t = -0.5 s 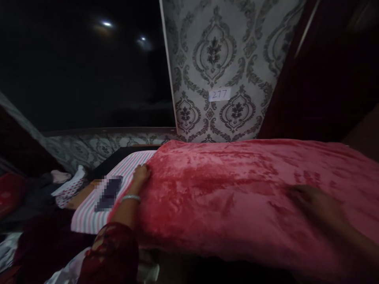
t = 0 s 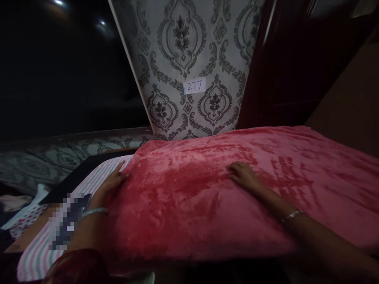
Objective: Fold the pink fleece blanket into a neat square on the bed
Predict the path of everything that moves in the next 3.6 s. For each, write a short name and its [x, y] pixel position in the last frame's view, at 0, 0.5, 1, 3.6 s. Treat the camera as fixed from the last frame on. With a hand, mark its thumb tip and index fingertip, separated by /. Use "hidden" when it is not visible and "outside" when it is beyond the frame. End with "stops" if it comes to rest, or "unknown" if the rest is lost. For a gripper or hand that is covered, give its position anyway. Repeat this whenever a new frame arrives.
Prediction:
pink fleece blanket: [231, 189] [227, 190] [226, 192] [224, 199]
left hand: [131, 175]/[128, 166] [118, 171]/[120, 169] [120, 179]/[123, 174] unknown
right hand: [229, 175]/[226, 170] [225, 171]/[223, 175] [225, 165]/[222, 167] [327, 142]/[310, 138]

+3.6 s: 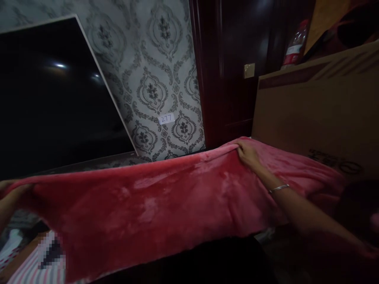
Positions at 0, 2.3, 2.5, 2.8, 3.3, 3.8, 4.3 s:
pink fleece blanket: [189, 197] [195, 180] [192, 179] [199, 180] stops

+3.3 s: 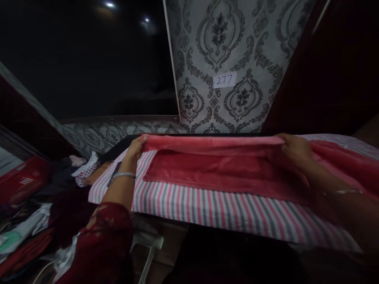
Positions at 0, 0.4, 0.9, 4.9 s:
pink fleece blanket: [255, 167] [257, 164] [256, 166] [235, 171]
left hand: [150, 138]/[149, 141] [156, 162]/[153, 166] [152, 166]/[150, 170] [160, 146]/[157, 150]

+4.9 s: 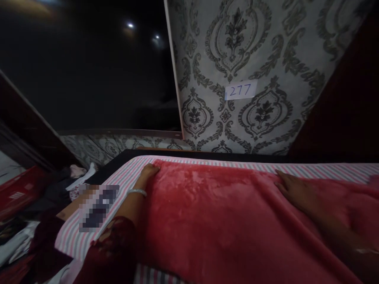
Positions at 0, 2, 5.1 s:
pink fleece blanket: [261, 217] [276, 242] [261, 226]
left hand: [159, 168]/[155, 172] [114, 227]/[115, 218] [131, 196]/[129, 194]
right hand: [277, 179]/[276, 171] outside/[281, 282] [233, 262]/[220, 232]

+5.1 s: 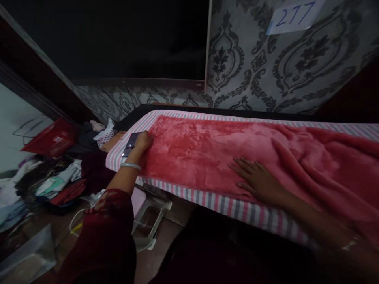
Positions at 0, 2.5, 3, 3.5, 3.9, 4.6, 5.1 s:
pink fleece blanket: [266, 159] [333, 156] [239, 155] [225, 164] [238, 165] [247, 161] [244, 161]
left hand: [153, 139]/[150, 137] [227, 134]/[219, 125] [256, 164]/[250, 159] [251, 136]/[243, 132] [272, 125]/[267, 126] outside/[367, 160] [266, 165]/[268, 163]
right hand: [237, 180]/[229, 164] outside [248, 205]/[244, 185] outside outside outside outside

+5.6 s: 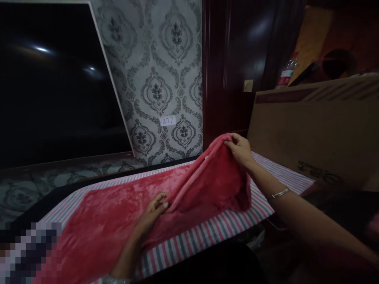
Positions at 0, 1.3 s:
pink fleece blanket: [163, 205] [197, 180]
left hand: [173, 205]/[172, 197] [209, 191]/[210, 186]
right hand: [225, 141]/[223, 139] [300, 146]/[301, 146]

